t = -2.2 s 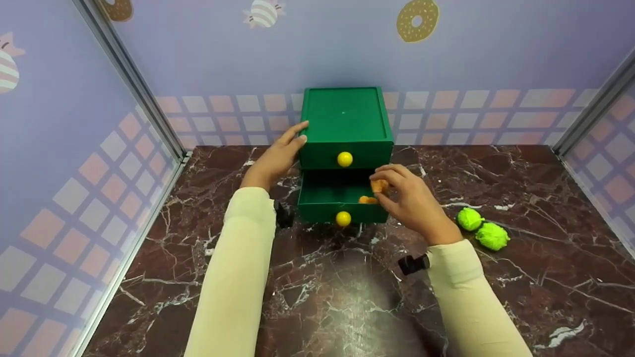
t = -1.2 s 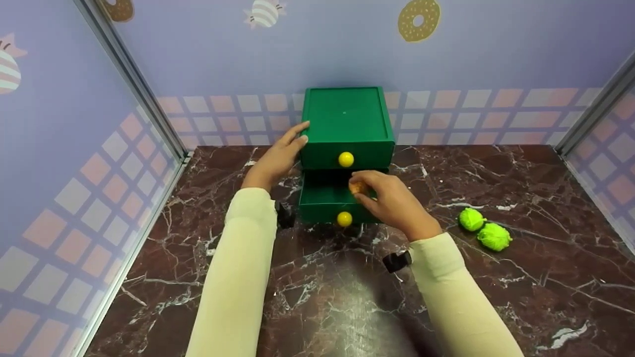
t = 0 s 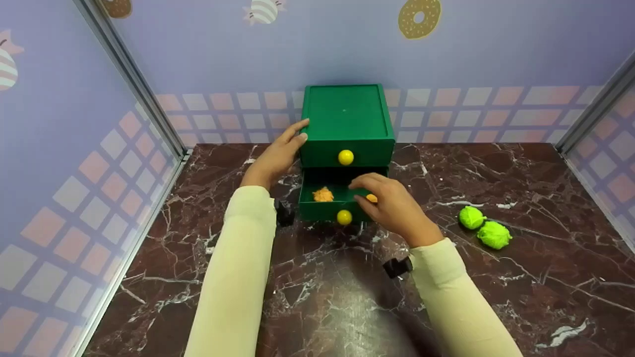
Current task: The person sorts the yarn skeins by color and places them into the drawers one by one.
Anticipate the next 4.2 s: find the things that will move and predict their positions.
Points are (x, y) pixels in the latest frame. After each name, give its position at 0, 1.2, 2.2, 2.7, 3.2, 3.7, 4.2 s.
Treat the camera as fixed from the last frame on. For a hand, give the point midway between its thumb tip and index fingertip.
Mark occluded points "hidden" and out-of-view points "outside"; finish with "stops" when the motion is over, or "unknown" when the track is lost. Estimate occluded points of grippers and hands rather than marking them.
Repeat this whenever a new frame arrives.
green drawer with yellow knob: (343, 201) (343, 201) (345, 200) (346, 195) (346, 188) (346, 184) (346, 180)
right hand: (348, 190) (339, 218) (335, 216) (340, 206) (338, 198) (340, 190) (342, 183)

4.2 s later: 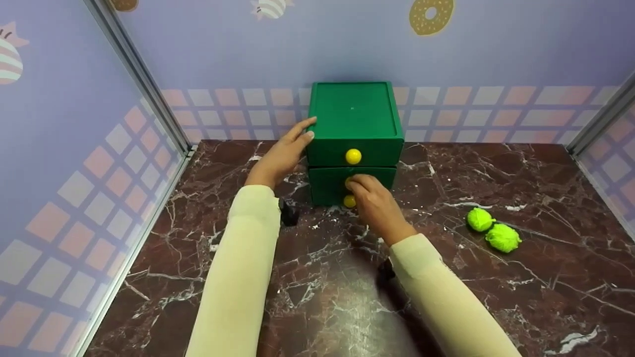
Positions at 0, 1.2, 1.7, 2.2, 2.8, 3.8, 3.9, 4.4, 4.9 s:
right hand: (349, 183) (349, 181) (352, 188) (350, 194) (346, 194) (343, 198) (344, 199) (343, 203) (343, 210)

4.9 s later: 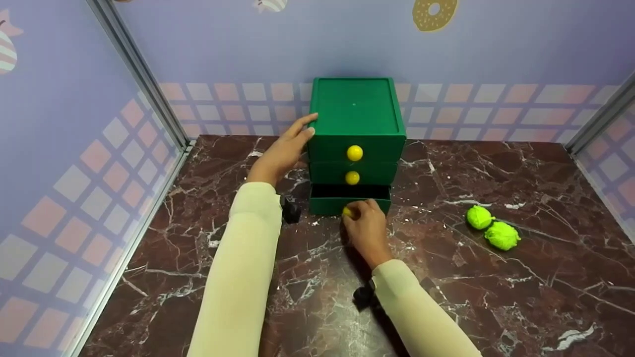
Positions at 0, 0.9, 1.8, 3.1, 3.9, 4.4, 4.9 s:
right hand: (343, 207) (342, 219) (343, 222) (371, 196) (404, 189) (424, 188) (439, 189)

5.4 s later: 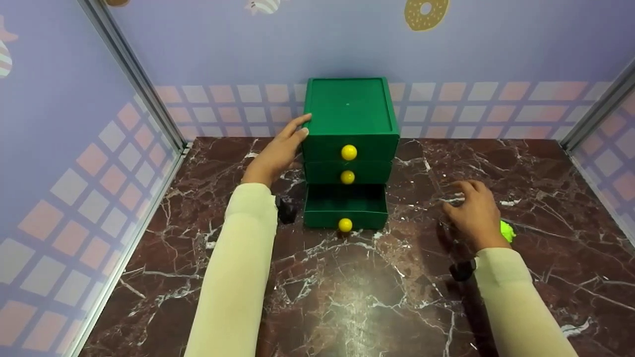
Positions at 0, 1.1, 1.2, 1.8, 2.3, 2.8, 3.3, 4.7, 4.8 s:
smaller lime green yarn skein: hidden (469, 213) (468, 213) (466, 211) (460, 205) (450, 199) (435, 197) (393, 196) (391, 197)
right hand: (445, 191) (451, 203) (452, 204) (452, 207) (449, 199) (437, 193) (424, 191) (382, 190) (380, 190)

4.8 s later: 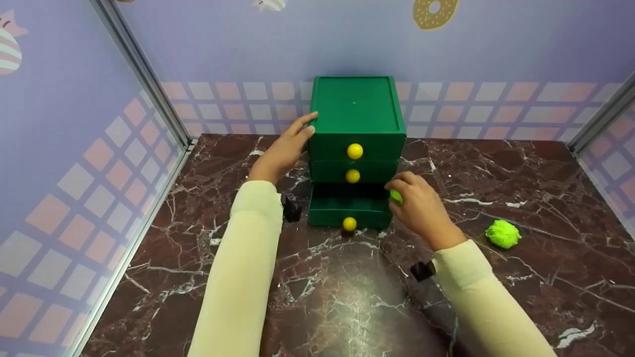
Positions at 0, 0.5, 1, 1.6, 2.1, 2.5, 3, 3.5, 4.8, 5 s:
smaller lime green yarn skein: (397, 196) (383, 198) (378, 199) stops
right hand: (385, 189) (371, 191) (365, 194) (362, 194) (367, 193) (371, 191) (385, 189) (401, 191) (442, 199) (449, 201)

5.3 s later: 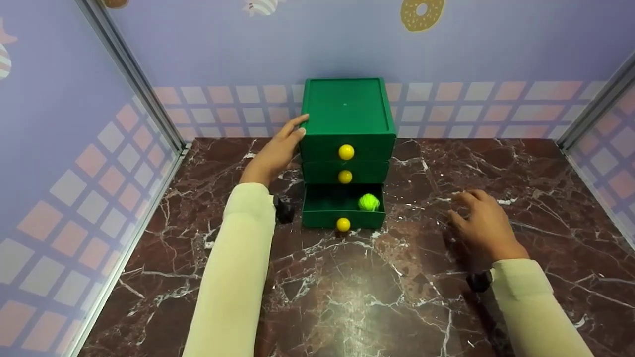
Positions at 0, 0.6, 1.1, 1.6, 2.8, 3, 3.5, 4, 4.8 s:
larger lime green yarn skein: hidden hidden hidden (487, 224) (467, 214) (460, 211) (437, 204) (412, 199) (374, 196)
right hand: (448, 201) (461, 205) (467, 211) (476, 218) (458, 214) (453, 209) (429, 199) (404, 194) (364, 190)

